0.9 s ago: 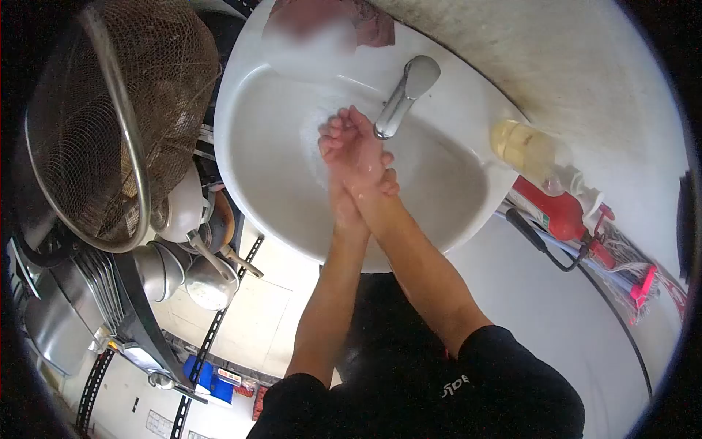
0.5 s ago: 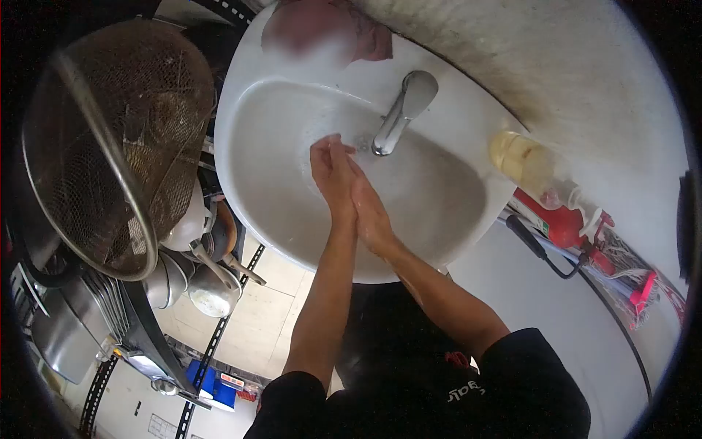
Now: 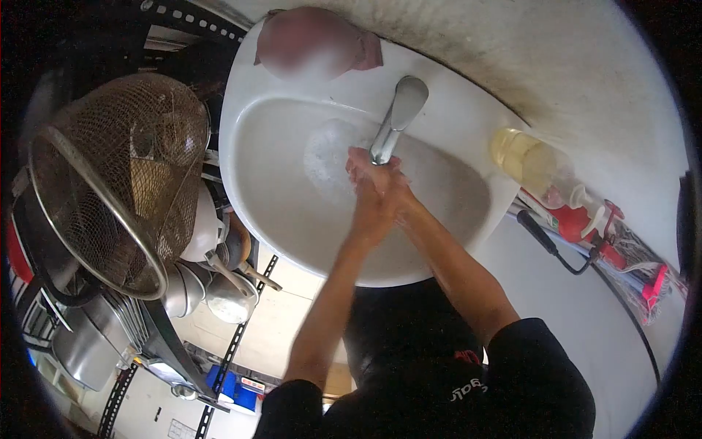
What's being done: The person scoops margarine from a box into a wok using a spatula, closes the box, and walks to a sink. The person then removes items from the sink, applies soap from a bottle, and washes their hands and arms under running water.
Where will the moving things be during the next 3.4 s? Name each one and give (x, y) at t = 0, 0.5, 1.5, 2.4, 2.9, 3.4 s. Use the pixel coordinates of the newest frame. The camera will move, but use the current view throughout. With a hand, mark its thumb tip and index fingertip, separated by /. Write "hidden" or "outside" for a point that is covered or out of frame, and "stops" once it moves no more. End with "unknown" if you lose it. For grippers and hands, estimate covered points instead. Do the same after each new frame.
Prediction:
left hand: (399, 176)/(380, 159) (348, 148)/(344, 138) (349, 109)/(355, 104) (381, 201)/(399, 180) (424, 241)/(424, 217) (368, 133)/(365, 127)
right hand: (353, 154)/(350, 172) (366, 170)/(341, 165) (339, 269)/(325, 251) (298, 105)/(290, 109) (298, 125)/(290, 135) (368, 170)/(385, 141)

